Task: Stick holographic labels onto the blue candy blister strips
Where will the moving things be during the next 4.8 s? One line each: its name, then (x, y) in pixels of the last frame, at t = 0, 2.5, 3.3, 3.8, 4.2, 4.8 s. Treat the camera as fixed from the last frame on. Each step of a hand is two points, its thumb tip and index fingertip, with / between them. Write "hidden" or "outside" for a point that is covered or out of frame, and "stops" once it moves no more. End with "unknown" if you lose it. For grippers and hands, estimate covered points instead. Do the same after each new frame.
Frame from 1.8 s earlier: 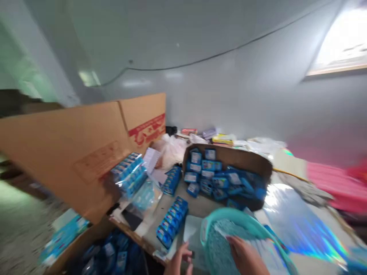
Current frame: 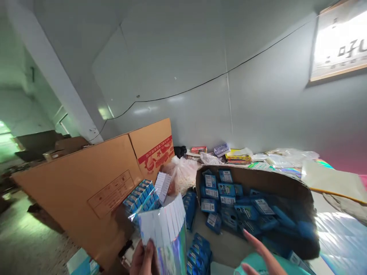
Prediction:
holographic label sheet: (165, 237) hidden (181, 272) outside outside outside
small holographic label: hidden hidden hidden (193, 255) (182, 255) outside

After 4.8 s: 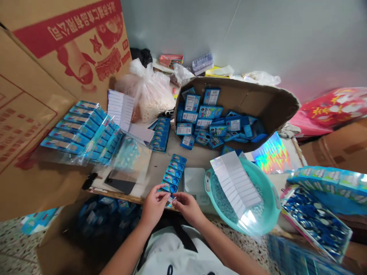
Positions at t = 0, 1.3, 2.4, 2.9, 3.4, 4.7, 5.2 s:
holographic label sheet: (236, 186) (236, 186) (236, 186) (236, 186) (234, 178) (217, 270) (212, 268)
small holographic label: (170, 200) (164, 205) hidden hidden hidden hidden hidden
left hand: (169, 193)/(165, 186) (158, 205)/(159, 205) unknown
right hand: (172, 202)/(172, 197) (170, 208)/(168, 209) unknown

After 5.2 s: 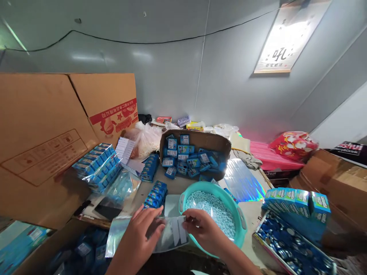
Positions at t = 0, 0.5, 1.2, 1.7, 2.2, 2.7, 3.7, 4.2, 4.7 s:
holographic label sheet: (158, 235) (187, 229) (185, 198) (188, 201) (192, 203) (195, 205) stops
small holographic label: hidden hidden (174, 237) (130, 219) (143, 203) (154, 199) (151, 218) (140, 218) (145, 219)
left hand: (162, 224)/(164, 208) (190, 224)/(201, 211) (170, 243)/(168, 250) (120, 220)/(118, 224) (134, 201)/(133, 209) (145, 201)/(144, 204) (147, 217)/(151, 218) (138, 216)/(140, 220) (142, 213)/(140, 212)
right hand: (184, 223)/(183, 223) (215, 219)/(214, 225) (210, 203)/(208, 201) unknown

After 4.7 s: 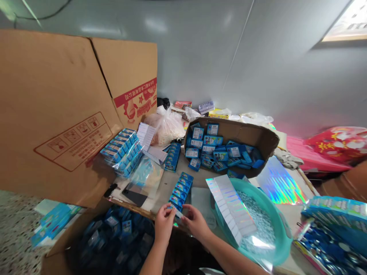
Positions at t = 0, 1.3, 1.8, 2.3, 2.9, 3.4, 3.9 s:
holographic label sheet: (232, 208) (222, 201) (224, 190) (226, 173) (232, 191) (210, 182) (207, 183)
left hand: (175, 208)/(171, 205) (182, 184)/(179, 181) unknown
right hand: (181, 216)/(181, 209) (242, 209)/(245, 197) unknown

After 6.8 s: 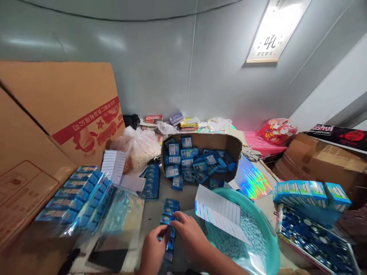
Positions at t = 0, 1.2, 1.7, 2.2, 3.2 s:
small holographic label: (170, 226) (171, 243) (173, 244) (174, 246) (176, 243)
left hand: (171, 231)/(172, 229) (166, 238)/(166, 241) (159, 231)/(158, 236) (175, 244)/(171, 235) (173, 246)/(173, 241)
right hand: (178, 231)/(169, 224) (172, 246)/(178, 247) unknown

